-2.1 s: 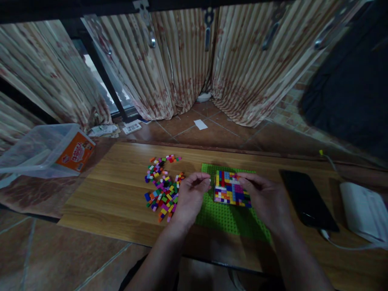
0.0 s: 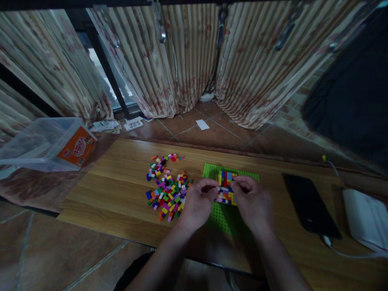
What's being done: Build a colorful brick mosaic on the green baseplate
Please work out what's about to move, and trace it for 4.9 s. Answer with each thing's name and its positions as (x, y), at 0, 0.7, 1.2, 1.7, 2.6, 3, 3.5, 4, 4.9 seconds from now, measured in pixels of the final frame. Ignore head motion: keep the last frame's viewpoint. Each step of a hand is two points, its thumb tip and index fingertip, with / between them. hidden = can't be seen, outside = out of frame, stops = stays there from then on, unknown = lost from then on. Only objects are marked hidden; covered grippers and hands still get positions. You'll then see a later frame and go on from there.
left hand: (220, 190)/(221, 187) (224, 187)/(221, 184) (219, 194)/(219, 185) (219, 195)/(220, 187) (219, 195)/(221, 189) (226, 200)/(226, 194) (182, 168)/(182, 166) (180, 170)/(180, 167) (190, 181)/(196, 179)
right hand: (232, 182)/(232, 181) (227, 189)/(224, 189) (234, 185)/(232, 186) (233, 184)/(232, 187) (232, 183)/(231, 186) (248, 177)/(243, 178) (207, 202)/(200, 202) (184, 211)/(184, 205) (191, 200)/(191, 200)

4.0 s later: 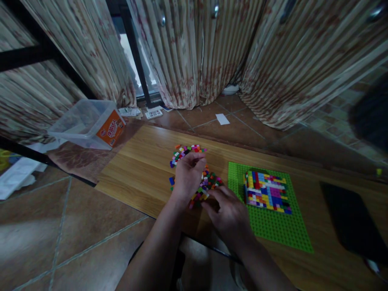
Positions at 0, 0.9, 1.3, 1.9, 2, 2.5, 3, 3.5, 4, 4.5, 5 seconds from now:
small white brick: hidden hidden (220, 184) (232, 193) (234, 195) (238, 193) (239, 194) (239, 194) (241, 195) (243, 192) (242, 182)
small yellow brick: hidden hidden (226, 183) (235, 191) (237, 193) (241, 191) (241, 192) (243, 191) (245, 189) (246, 188) (248, 191)
small magenta brick: hidden hidden (226, 177) (236, 184) (238, 185) (275, 186) hidden hidden hidden hidden hidden
left hand: (207, 160)/(207, 157) (216, 172)/(222, 171) (220, 178)/(228, 178) (239, 189)/(236, 189) (241, 190)/(239, 191) (242, 189)/(241, 189) (244, 190)/(242, 190) (243, 190)/(243, 191) (245, 191)/(245, 193) (245, 190)/(249, 185) (248, 189)/(246, 190)
right hand: (206, 201)/(205, 195) (217, 190)/(215, 191) (229, 183)/(223, 193) (238, 184)/(234, 184) (241, 185)/(236, 187) (279, 186)/(273, 186) (271, 184)/(266, 185) (275, 183)/(271, 183) (271, 182)/(272, 182) (263, 184)/(258, 182) (251, 186)/(246, 190)

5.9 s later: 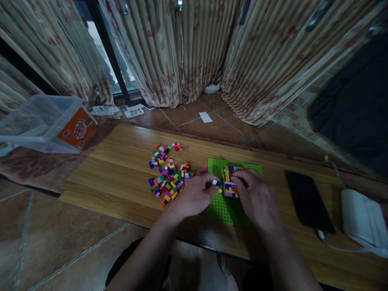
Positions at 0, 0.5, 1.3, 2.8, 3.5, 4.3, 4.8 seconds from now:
small white brick: (215, 183) (214, 182) (214, 182) (211, 181) (221, 187) (220, 186) (216, 175)
small black brick: (218, 184) (217, 184) (217, 183) (214, 182) (224, 188) (223, 188) (220, 175)
small yellow brick: (220, 191) (219, 190) (218, 190) (216, 189) hidden hidden (223, 178)
left hand: (217, 187)/(222, 188) (217, 187)/(221, 187) (215, 186)/(219, 185) (212, 186)/(217, 187) (221, 192)/(227, 183) (220, 191)/(226, 181) (222, 182)/(223, 182)
right hand: (235, 177)/(231, 179) (234, 175)/(230, 179) (233, 175)/(226, 178) (234, 178)/(231, 161) (234, 175)/(230, 160) (230, 171)/(233, 169) (238, 173)/(234, 175)

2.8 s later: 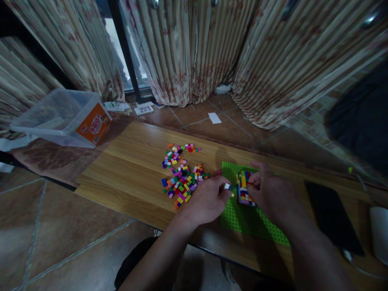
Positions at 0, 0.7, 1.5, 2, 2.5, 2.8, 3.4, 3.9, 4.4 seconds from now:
small white brick: (227, 186) (237, 193) (236, 191) (234, 180) (241, 183) (230, 178) (231, 179) stops
small black brick: (231, 188) (241, 194) (240, 194) (239, 180) (246, 182) (235, 178) (236, 180) (234, 180) (235, 183)
small yellow brick: (233, 195) hidden hidden (242, 184) (253, 186) (262, 181) hidden hidden hidden
left hand: (229, 191)/(234, 193) (238, 198)/(244, 190) (237, 197)/(242, 187) (241, 189)/(242, 189) (255, 191)/(249, 197) (240, 184)/(236, 189) (238, 186)/(236, 191) (236, 186)/(235, 190) (234, 189)/(232, 193)
right hand: (252, 184)/(248, 166) (252, 181)/(247, 165) (248, 177)/(250, 175) (260, 180)/(253, 182) (257, 185)/(249, 190) (266, 182)/(259, 181) (250, 183)/(246, 184) (250, 181)/(245, 187) (250, 181)/(246, 188)

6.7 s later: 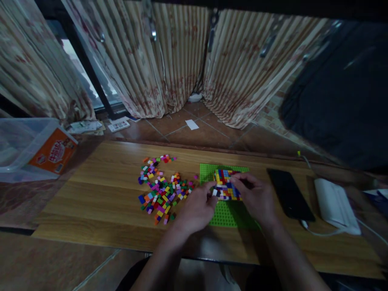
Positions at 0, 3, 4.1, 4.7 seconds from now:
small white brick: (215, 192) (207, 210) (214, 209) (212, 209)
small black brick: (218, 193) (212, 211) (219, 208) (217, 209)
left hand: (217, 197)/(220, 184) (208, 221)/(212, 214) (221, 215)/(219, 215) (215, 214)/(215, 214)

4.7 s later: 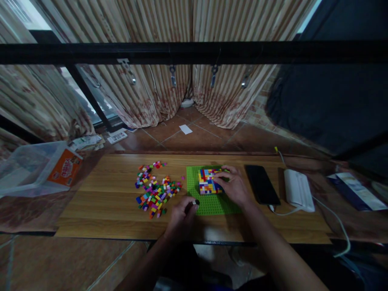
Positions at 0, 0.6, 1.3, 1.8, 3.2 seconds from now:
right hand: (214, 178)/(214, 178) (212, 176)/(215, 176) (200, 203)/(199, 199) (200, 202)/(200, 206) (223, 171)/(225, 171)

